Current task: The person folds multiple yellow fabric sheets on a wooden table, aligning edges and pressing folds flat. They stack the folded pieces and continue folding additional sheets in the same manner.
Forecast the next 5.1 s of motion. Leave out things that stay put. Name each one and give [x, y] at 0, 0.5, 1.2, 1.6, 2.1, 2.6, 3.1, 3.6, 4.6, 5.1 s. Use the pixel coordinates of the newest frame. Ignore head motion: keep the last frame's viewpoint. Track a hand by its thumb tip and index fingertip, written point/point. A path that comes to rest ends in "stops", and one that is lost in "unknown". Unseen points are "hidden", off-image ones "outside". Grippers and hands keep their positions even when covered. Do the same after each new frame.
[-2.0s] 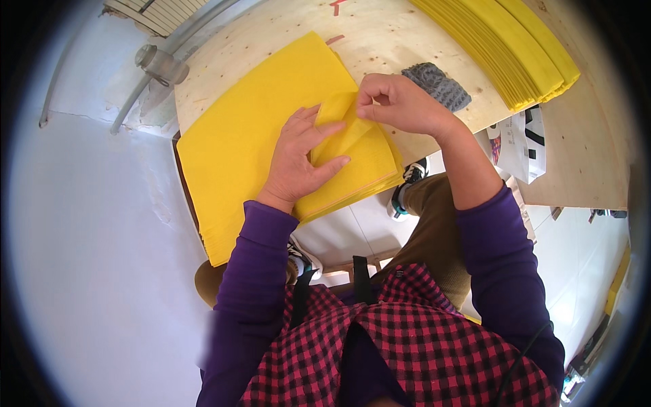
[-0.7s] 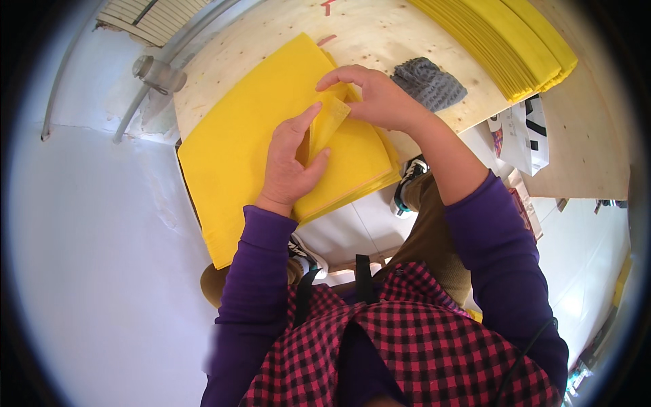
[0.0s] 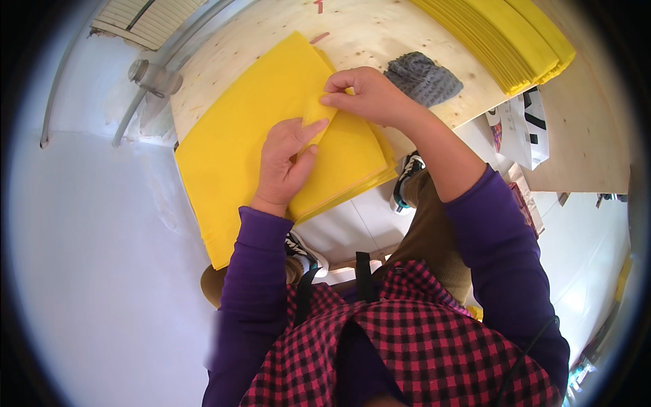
grey knitted cloth: [424, 79] [408, 81] [418, 77] stops
left hand: [310, 148]/[322, 126] [305, 143]/[322, 135] [312, 139]/[323, 133] [314, 139]/[324, 134] [331, 156]/[327, 136] [328, 153]/[319, 137] [316, 144]/[310, 131] [309, 144]/[320, 128] [316, 148]/[314, 136] [317, 153]/[311, 130]
right hand: [326, 102]/[330, 100] [411, 86]/[416, 81] [374, 131]/[368, 125] [370, 134]/[367, 127] [362, 122]/[365, 120] [351, 107]/[353, 105] [371, 138]/[369, 130] [364, 126]/[364, 122] [357, 110]/[352, 101] [329, 111]/[331, 99]

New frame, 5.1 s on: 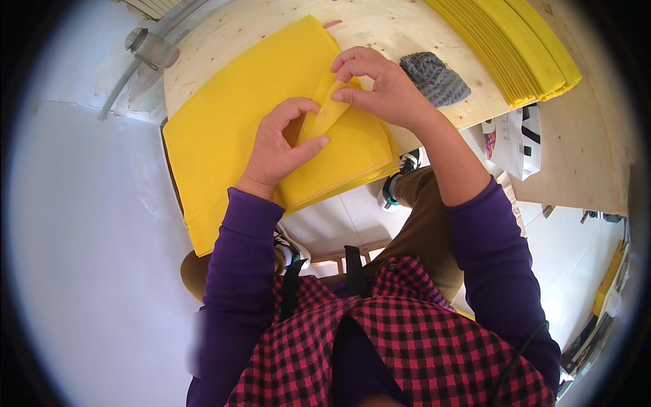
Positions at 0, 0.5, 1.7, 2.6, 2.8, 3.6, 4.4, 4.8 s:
grey knitted cloth: [433, 78] [416, 84] [432, 78] [432, 78] [432, 78] [432, 78] [417, 81] [419, 81]
left hand: [320, 139]/[316, 115] [310, 127]/[327, 112] [316, 134]/[327, 122] [324, 139]/[325, 131] [330, 144]/[326, 132] [317, 134]/[311, 128] [309, 125]/[328, 120] [309, 127]/[328, 120]
right hand: [338, 98]/[342, 85] [396, 79]/[403, 76] [375, 120]/[376, 117] [360, 107]/[367, 107] [358, 105]/[364, 105] [389, 129]/[381, 118] [415, 79]/[418, 67] [407, 67]/[416, 76]

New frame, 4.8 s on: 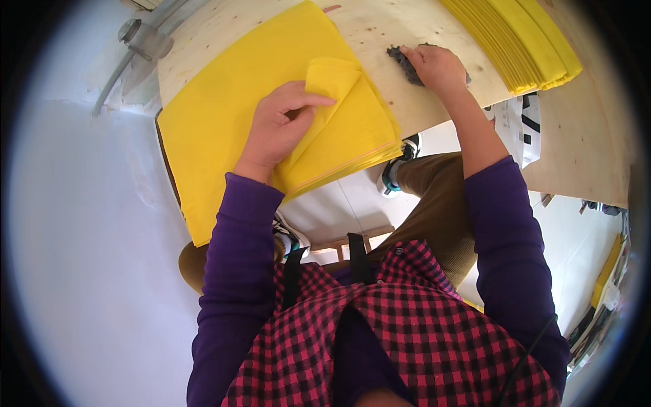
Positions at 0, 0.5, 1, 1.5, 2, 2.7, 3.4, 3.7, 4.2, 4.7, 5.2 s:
grey knitted cloth: [420, 65] [420, 68] [420, 68] [420, 68] [420, 68] [420, 68] [420, 68] [420, 68] [420, 68] [420, 68] [416, 80]
left hand: [310, 110]/[329, 102] [311, 112]/[332, 103] [315, 112]/[332, 103] [334, 130]/[331, 110] [325, 124]/[316, 116] [316, 111]/[316, 69] [317, 118]/[329, 113] [316, 120]/[329, 113] [322, 120]/[327, 112] [326, 120]/[312, 78] [312, 112]/[318, 71]
right hand: [407, 52]/[416, 61] [389, 100]/[383, 88] [377, 106]/[380, 103] [365, 93]/[371, 92] [365, 77]/[366, 76] [382, 118]/[381, 111] [372, 99]/[374, 94] [370, 98]/[365, 95] [365, 87]/[354, 90] [353, 63]/[331, 56] [409, 68]/[406, 52]

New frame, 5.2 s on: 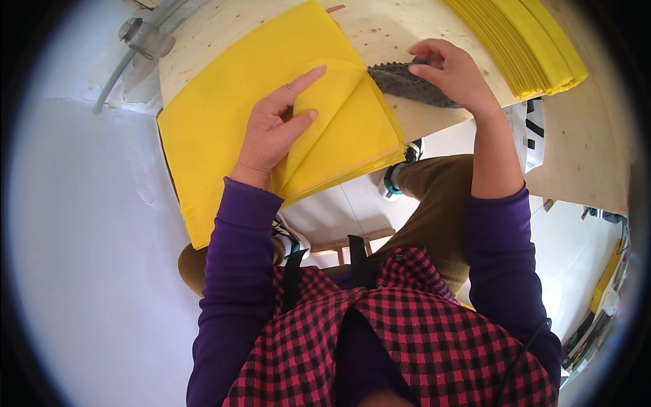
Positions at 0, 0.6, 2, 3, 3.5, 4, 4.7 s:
left hand: [313, 115]/[320, 73] [311, 120]/[328, 112] [328, 129]/[325, 122] [327, 127]/[325, 123] [330, 132]/[325, 122] [325, 124]/[318, 120] [330, 129]/[321, 122]
right hand: [414, 71]/[411, 54] [408, 66]/[408, 59] [360, 95]/[365, 93] [376, 87]/[361, 94] [376, 90]/[349, 77] [399, 131]/[387, 117] [375, 107]/[377, 100]

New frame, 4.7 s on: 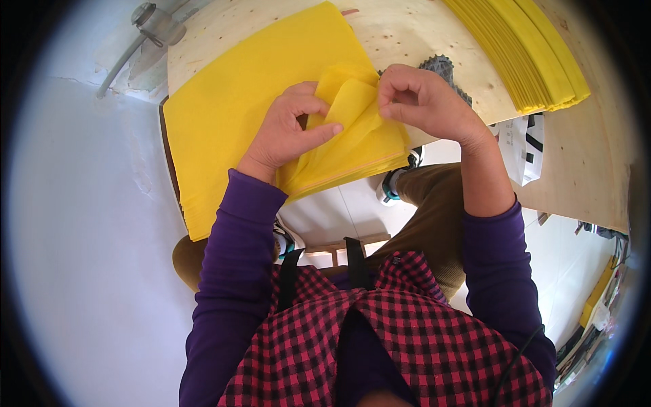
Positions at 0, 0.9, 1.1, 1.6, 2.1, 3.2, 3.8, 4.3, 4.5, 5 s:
right hand: [384, 111]/[386, 104] [363, 89]/[367, 86] [388, 85]/[388, 80] [394, 141]/[389, 127] [428, 90]/[429, 80] [390, 128]/[392, 122] [381, 113]/[381, 106] [384, 106]/[378, 92] [388, 109]/[377, 98] [378, 95]/[352, 91]

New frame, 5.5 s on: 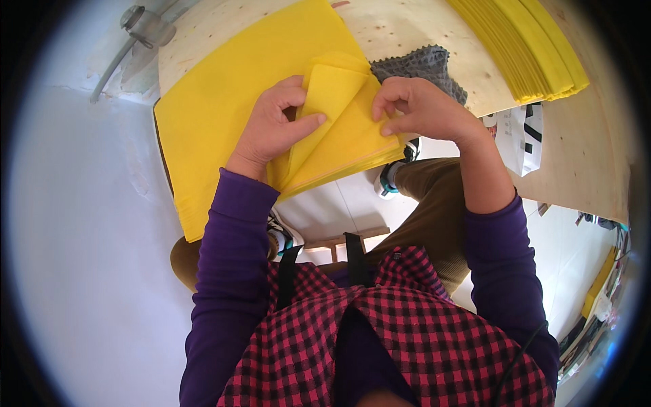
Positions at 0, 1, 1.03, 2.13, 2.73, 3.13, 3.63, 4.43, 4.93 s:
bunch of flat yellow fabric sheets: [267, 103] [269, 101] [269, 101] [265, 102] [266, 103] [266, 99] [268, 99] [249, 110] [242, 105]
left hand: [323, 119]/[327, 107] [333, 131]/[324, 99] [332, 129]/[323, 98] [325, 124]/[329, 102] [342, 146]/[353, 66] [329, 150]/[337, 91] [332, 148]/[332, 95] [338, 145]/[331, 104] [195, 206]/[174, 178]
right hand: [388, 133]/[382, 119] [344, 87]/[349, 80] [340, 86]/[345, 79] [369, 95]/[359, 36] [373, 104]/[351, 46] [354, 105]/[357, 41] [352, 112]/[361, 46] [358, 115]/[342, 94] [363, 109]/[353, 94]

